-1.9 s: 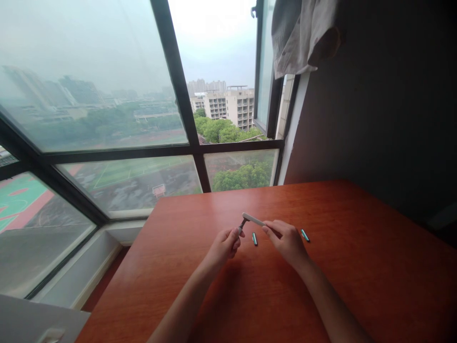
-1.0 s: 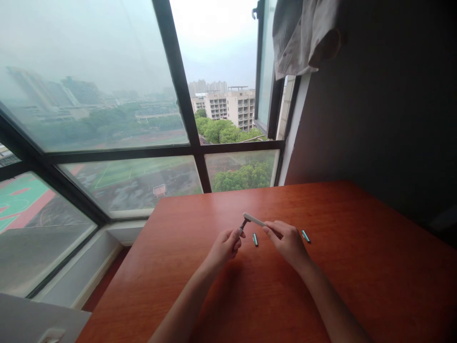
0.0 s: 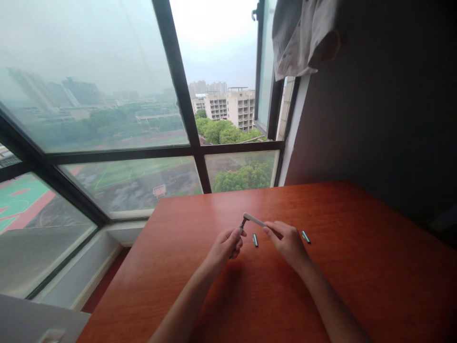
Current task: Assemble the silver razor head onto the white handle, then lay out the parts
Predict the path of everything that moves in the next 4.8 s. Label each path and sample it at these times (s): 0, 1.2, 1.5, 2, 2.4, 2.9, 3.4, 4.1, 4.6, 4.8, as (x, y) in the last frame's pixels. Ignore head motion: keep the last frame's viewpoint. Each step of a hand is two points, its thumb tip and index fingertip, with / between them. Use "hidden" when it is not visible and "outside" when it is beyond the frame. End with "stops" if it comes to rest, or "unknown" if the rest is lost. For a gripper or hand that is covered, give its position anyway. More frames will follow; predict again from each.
silver metal razor handle: (241, 231) (236, 226) (242, 231) (236, 227) (240, 234) (239, 233) (239, 231) (239, 230) (234, 225) (233, 225)
left hand: (242, 229)/(245, 237) (240, 227)/(241, 235) (245, 233)/(245, 241) (240, 227)/(241, 234) (246, 233)/(247, 234) (244, 233)/(245, 234) (245, 233)/(246, 233) (244, 233)/(245, 232) (238, 229)/(240, 225) (236, 229)/(238, 224)
right hand: (266, 228)/(263, 229) (266, 228)/(263, 229) (265, 229)/(261, 230) (267, 227)/(263, 229) (259, 232)/(257, 246) (261, 229)/(256, 234) (261, 229)/(255, 232) (263, 227)/(257, 230) (264, 227)/(260, 235) (263, 229)/(260, 236)

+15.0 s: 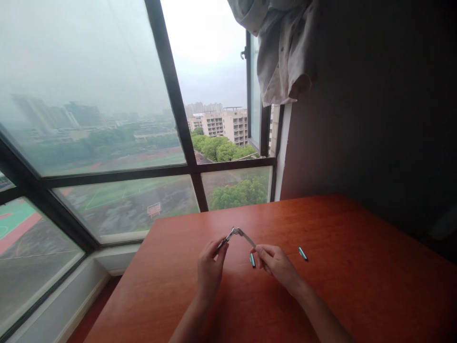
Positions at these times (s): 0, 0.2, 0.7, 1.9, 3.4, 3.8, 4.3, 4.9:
silver metal razor handle: (226, 241) (227, 239) (230, 243) (229, 243) (227, 244) (231, 246) (234, 250) (232, 245)
left hand: (228, 246)/(229, 239) (229, 246)/(230, 239) (233, 248)/(233, 241) (231, 247)/(234, 241) (230, 247)/(231, 241) (234, 247)/(237, 242) (237, 248)/(243, 246) (234, 248)/(240, 244)
right hand: (257, 246)/(250, 255) (256, 248)/(251, 252) (257, 247)/(249, 253) (263, 246)/(257, 247) stops

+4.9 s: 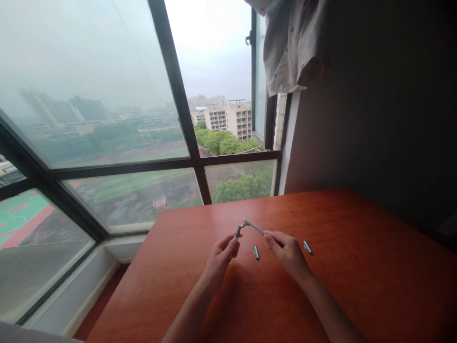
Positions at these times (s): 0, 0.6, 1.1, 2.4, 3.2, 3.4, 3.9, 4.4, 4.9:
left hand: (238, 240)/(243, 236) (237, 240)/(239, 235) (237, 241)/(239, 234) (239, 243)/(241, 235) (232, 238)/(234, 233) (234, 240)/(236, 234) (237, 241)/(239, 236) (233, 239)/(235, 233) (232, 239)/(234, 234)
right hand: (266, 237)/(261, 239) (267, 237)/(262, 243) (267, 237)/(262, 239) (267, 237)/(261, 243) (261, 241)/(256, 251) (262, 240)/(256, 248) (263, 240)/(257, 247) (263, 241)/(257, 241) (265, 241)/(260, 239)

